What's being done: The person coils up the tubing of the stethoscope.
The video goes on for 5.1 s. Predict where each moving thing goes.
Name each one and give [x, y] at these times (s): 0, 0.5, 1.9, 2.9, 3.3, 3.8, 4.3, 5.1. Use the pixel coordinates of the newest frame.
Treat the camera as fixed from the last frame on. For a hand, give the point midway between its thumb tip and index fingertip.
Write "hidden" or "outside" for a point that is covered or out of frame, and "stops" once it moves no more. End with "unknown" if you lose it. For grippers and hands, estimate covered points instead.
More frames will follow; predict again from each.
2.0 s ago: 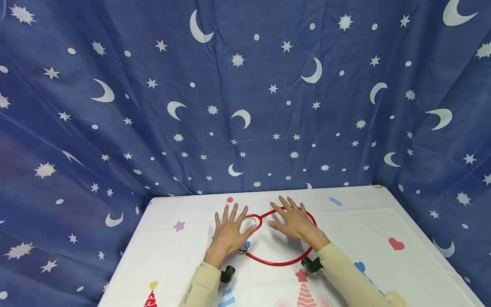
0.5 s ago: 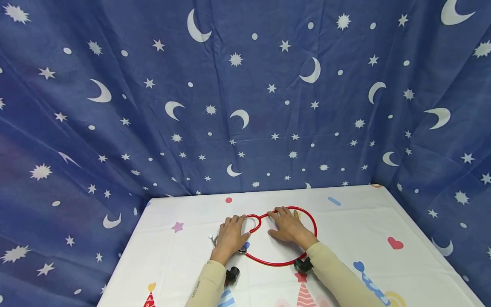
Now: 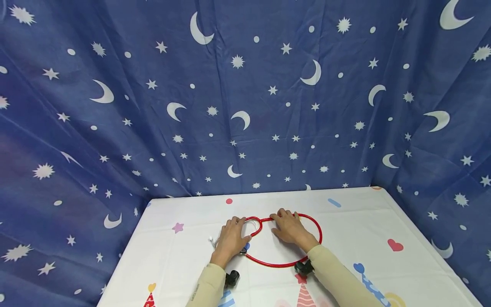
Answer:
red stethoscope: [269, 240] [269, 240] [269, 236] [269, 235] [271, 234] [275, 235] [282, 241] [285, 247]
left hand: [247, 227] [249, 229] [249, 224] [252, 227] [254, 227] [261, 230] [272, 240] [276, 248]
right hand: [271, 223] [274, 221] [280, 212] [298, 210] [300, 205] [290, 203] [280, 213] [275, 224]

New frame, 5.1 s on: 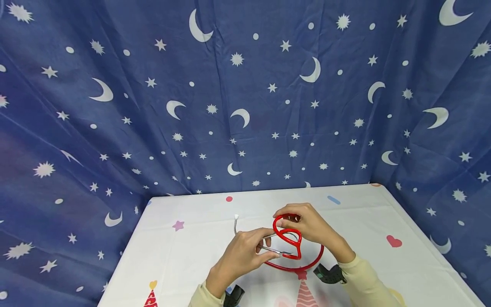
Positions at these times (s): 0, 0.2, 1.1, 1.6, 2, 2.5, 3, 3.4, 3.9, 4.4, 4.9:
red stethoscope: [285, 244] [283, 242] [277, 234] [269, 225] [265, 225] [258, 222] [250, 219] [255, 224] [264, 229] [270, 232] [274, 237]
left hand: [276, 245] [275, 242] [266, 228] [258, 222] [257, 220] [247, 215] [238, 212] [243, 218] [253, 224] [258, 227] [262, 233]
right hand: [275, 221] [273, 222] [272, 225] [271, 233] [271, 238] [273, 239] [273, 244] [275, 237] [278, 225] [278, 221] [279, 220]

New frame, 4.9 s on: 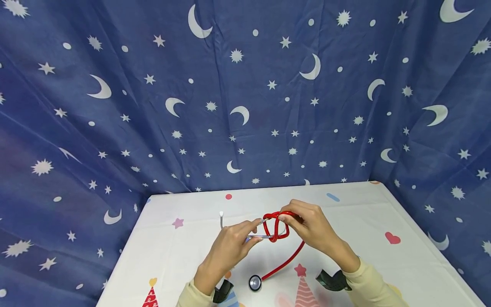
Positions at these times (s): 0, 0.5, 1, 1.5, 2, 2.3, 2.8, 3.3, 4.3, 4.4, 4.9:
red stethoscope: [274, 235] [278, 240] [282, 244] [283, 246] [282, 238] [280, 234] [270, 226] [262, 219] [255, 215] stops
left hand: [262, 230] [266, 237] [270, 241] [272, 245] [270, 238] [268, 233] [259, 224] [250, 218] [244, 214] stops
right hand: [279, 218] [279, 220] [279, 222] [280, 223] [278, 219] [277, 221] [276, 224] [273, 227] [263, 233] [263, 234] [264, 238]

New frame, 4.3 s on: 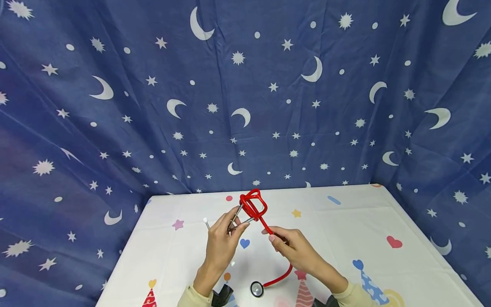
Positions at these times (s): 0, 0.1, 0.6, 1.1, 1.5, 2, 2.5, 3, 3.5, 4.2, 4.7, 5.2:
red stethoscope: [255, 217] [255, 218] [256, 218] [244, 212] [247, 216] [259, 226] [266, 231] [272, 236] [277, 243] [282, 254] [280, 246] [266, 230]
left hand: [244, 216] [244, 216] [243, 216] [231, 212] [235, 217] [247, 225] [254, 232] [260, 237] [264, 244] [270, 254] [268, 249] [258, 235]
right hand: [264, 236] [263, 236] [264, 240] [265, 250] [268, 249] [272, 245] [276, 238] [280, 227] [280, 227] [282, 234] stops

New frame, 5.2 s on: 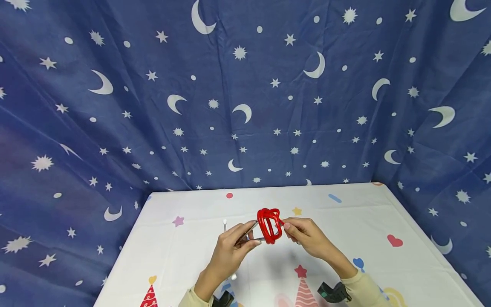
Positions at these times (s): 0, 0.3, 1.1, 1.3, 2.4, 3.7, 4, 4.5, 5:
red stethoscope: [267, 228] [259, 217] [254, 214] [256, 215] [264, 220] [262, 219] [263, 221] [266, 221] [267, 222]
left hand: [258, 233] [251, 224] [246, 218] [248, 219] [254, 223] [252, 223] [254, 225] stops
right hand: [282, 230] [278, 227] [275, 237] [274, 240] [275, 245] [274, 245] [278, 244] [279, 241] [280, 239]

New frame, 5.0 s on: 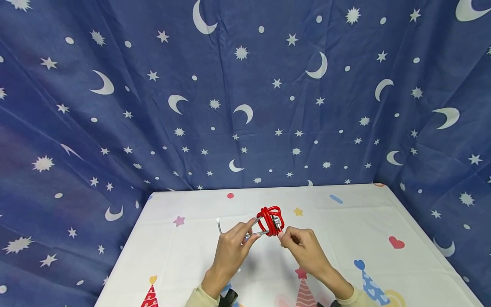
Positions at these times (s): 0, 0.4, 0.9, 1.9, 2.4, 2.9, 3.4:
right hand: [281, 241] [280, 235] [280, 232] [285, 230] [282, 223] [279, 227] [278, 229]

